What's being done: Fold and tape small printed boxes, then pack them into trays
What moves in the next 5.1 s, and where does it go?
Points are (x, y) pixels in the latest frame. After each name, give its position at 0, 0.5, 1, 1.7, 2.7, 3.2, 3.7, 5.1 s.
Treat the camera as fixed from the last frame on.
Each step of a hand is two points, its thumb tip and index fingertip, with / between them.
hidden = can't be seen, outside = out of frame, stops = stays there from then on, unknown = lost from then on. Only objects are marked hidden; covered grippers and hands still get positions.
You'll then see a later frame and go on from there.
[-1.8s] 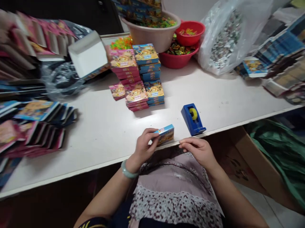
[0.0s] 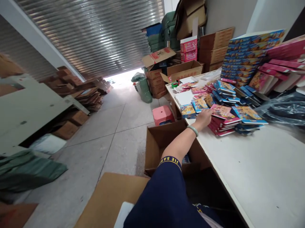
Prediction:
pink printed box: (221, 111) (263, 179) outside outside outside hidden hidden hidden
left hand: (208, 115)/(214, 113) (254, 154)/(262, 157) outside outside outside outside outside unknown

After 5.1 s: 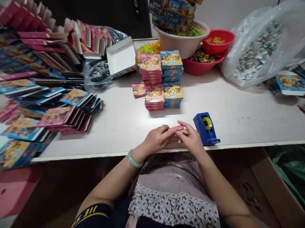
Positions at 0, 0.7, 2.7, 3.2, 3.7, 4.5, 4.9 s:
pink printed box: (174, 132) (153, 98) (154, 90) stops
blue printed box: (75, 97) (75, 97) hidden hidden (161, 130) (167, 135) (168, 135)
left hand: (170, 137)/(180, 130) (140, 85)/(134, 84) unknown
right hand: (175, 130)/(176, 121) (152, 108)/(148, 103) (166, 127)/(169, 123) unknown

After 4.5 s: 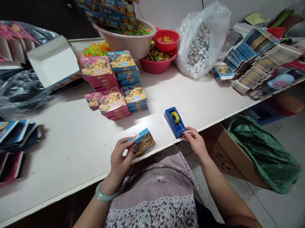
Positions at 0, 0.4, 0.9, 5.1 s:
blue printed box: (142, 142) (142, 143) (141, 147) (133, 93)
left hand: (133, 146)/(134, 142) (134, 147)/(135, 143) (139, 149)/(140, 140) unknown
right hand: (185, 133)/(183, 135) (184, 134)/(184, 138) (151, 150)/(148, 149) (176, 134)/(175, 129)

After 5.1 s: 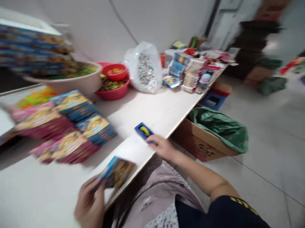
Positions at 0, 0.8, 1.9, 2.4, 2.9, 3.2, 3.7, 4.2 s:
blue printed box: hidden (114, 174) (103, 180) (95, 135) (94, 132) stops
blue printed box: hidden outside outside outside outside outside (49, 219) (101, 197)
right hand: (146, 149)/(144, 145) (157, 145)/(158, 146) (115, 167)/(118, 163) (101, 125)/(106, 125) (89, 151)/(89, 149) (69, 223)/outside (67, 204)/(63, 182) (109, 178)/(108, 180)

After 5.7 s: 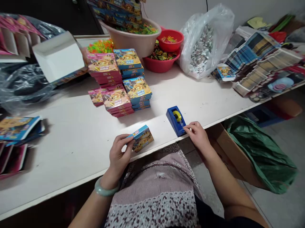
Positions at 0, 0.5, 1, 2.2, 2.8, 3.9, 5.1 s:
blue printed box: (142, 138) (142, 140) (145, 139) (137, 90) stops
blue printed box: (17, 127) (17, 127) (17, 127) (20, 133) (137, 145) (136, 150) (143, 140)
left hand: (132, 142)/(133, 138) (136, 143)/(136, 140) (138, 144)/(144, 135) (7, 135)/(17, 135) (120, 151)/(116, 143) (125, 160)/(127, 154) (135, 143)/(136, 139)
right hand: (185, 128)/(184, 129) (180, 139)/(179, 142) (144, 137)/(146, 124) (132, 116)/(127, 113) (142, 144)/(142, 132) (143, 150)/(139, 149) (187, 132)/(187, 135)

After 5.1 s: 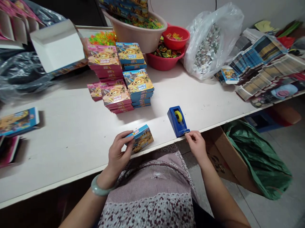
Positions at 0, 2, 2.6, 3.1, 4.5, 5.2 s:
blue printed box: (141, 138) (137, 82) stops
blue printed box: (18, 122) (14, 127) (98, 142) (132, 147) (133, 150) (141, 137)
left hand: (132, 141)/(133, 138) (26, 132)/(30, 130) (53, 146)/(62, 146) (120, 150)/(120, 140) (125, 159)/(128, 153) (132, 141)/(135, 137)
right hand: (187, 133)/(186, 136) (136, 125)/(138, 123) (107, 144)/(105, 127) (143, 139)/(140, 138) (144, 149)/(139, 149) (187, 128)/(186, 128)

